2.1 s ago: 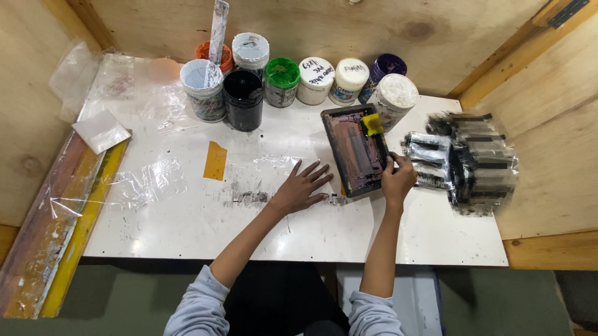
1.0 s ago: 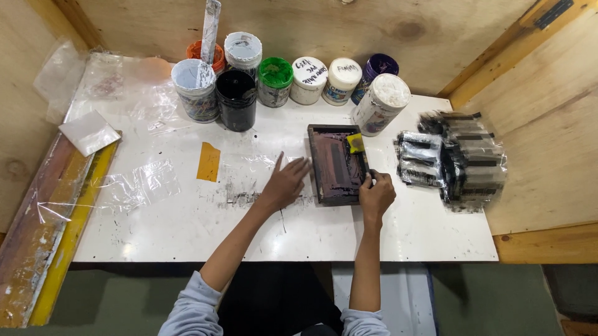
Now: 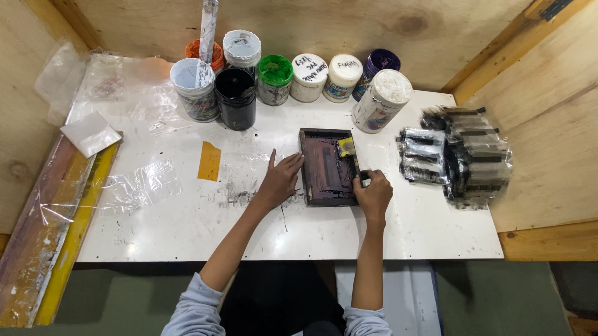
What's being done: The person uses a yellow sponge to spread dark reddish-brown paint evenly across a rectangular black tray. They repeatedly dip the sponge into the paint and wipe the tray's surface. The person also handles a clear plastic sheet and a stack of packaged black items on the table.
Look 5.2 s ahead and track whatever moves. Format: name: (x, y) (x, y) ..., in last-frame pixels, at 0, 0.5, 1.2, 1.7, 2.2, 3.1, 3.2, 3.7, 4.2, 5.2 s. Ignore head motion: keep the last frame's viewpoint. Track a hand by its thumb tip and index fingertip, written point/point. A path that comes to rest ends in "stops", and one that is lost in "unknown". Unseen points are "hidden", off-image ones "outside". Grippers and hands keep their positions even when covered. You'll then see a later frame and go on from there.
yellow sponge squeegee: (347, 147) (347, 147) (343, 150) (336, 142) (328, 145) (306, 142) (306, 143) (298, 163) (285, 174) (297, 162)
left hand: (295, 175)/(306, 157) (295, 176)/(306, 161) (319, 194)/(309, 159) (315, 209)/(309, 161) stops
right hand: (359, 177)/(363, 174) (357, 180)/(364, 176) (352, 153)/(359, 150) (354, 146)/(358, 140) (346, 154)/(349, 149) (342, 148)/(339, 143) (341, 149)/(337, 145) (343, 172)/(335, 166) (347, 176)/(341, 172) (348, 182)/(347, 172)

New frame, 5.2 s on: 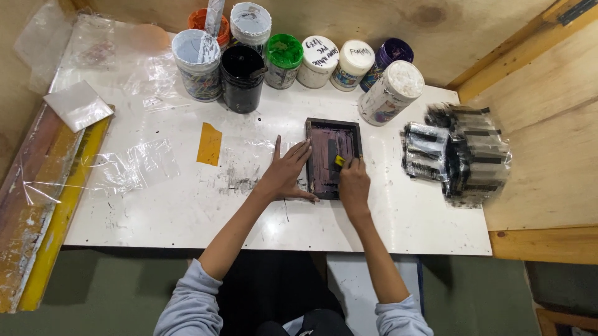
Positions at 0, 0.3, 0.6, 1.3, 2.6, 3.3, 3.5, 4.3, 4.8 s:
yellow sponge squeegee: (340, 161) (332, 167) (340, 135) (330, 169) (336, 186) (334, 177) (332, 172) (330, 151) (330, 143)
right hand: (350, 174)/(349, 164) (340, 180)/(338, 170) (349, 142)/(348, 137) (347, 175)/(338, 171) (343, 189)/(342, 179) (340, 177)/(338, 172) (338, 171)/(338, 167) (335, 150)/(335, 145) (334, 141)/(334, 136)

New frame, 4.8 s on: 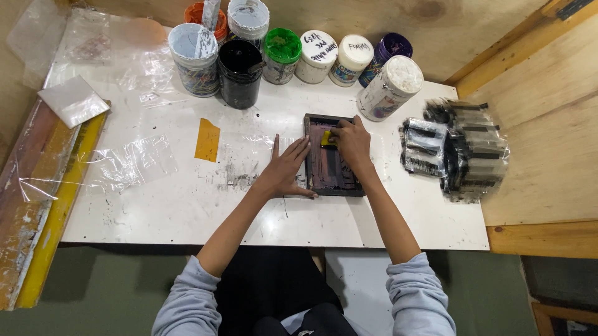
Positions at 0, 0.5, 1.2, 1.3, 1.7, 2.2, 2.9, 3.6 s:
yellow sponge squeegee: (328, 138) (328, 138) (327, 129) (328, 125) (328, 124) (335, 159) (331, 174) (327, 137)
right hand: (332, 136)/(332, 132) (333, 136)/(332, 130) (332, 127)/(333, 122) (332, 125)/(332, 119) (332, 123)/(332, 117) (342, 158)/(342, 151) (336, 174)/(335, 166) (331, 134)/(331, 127)

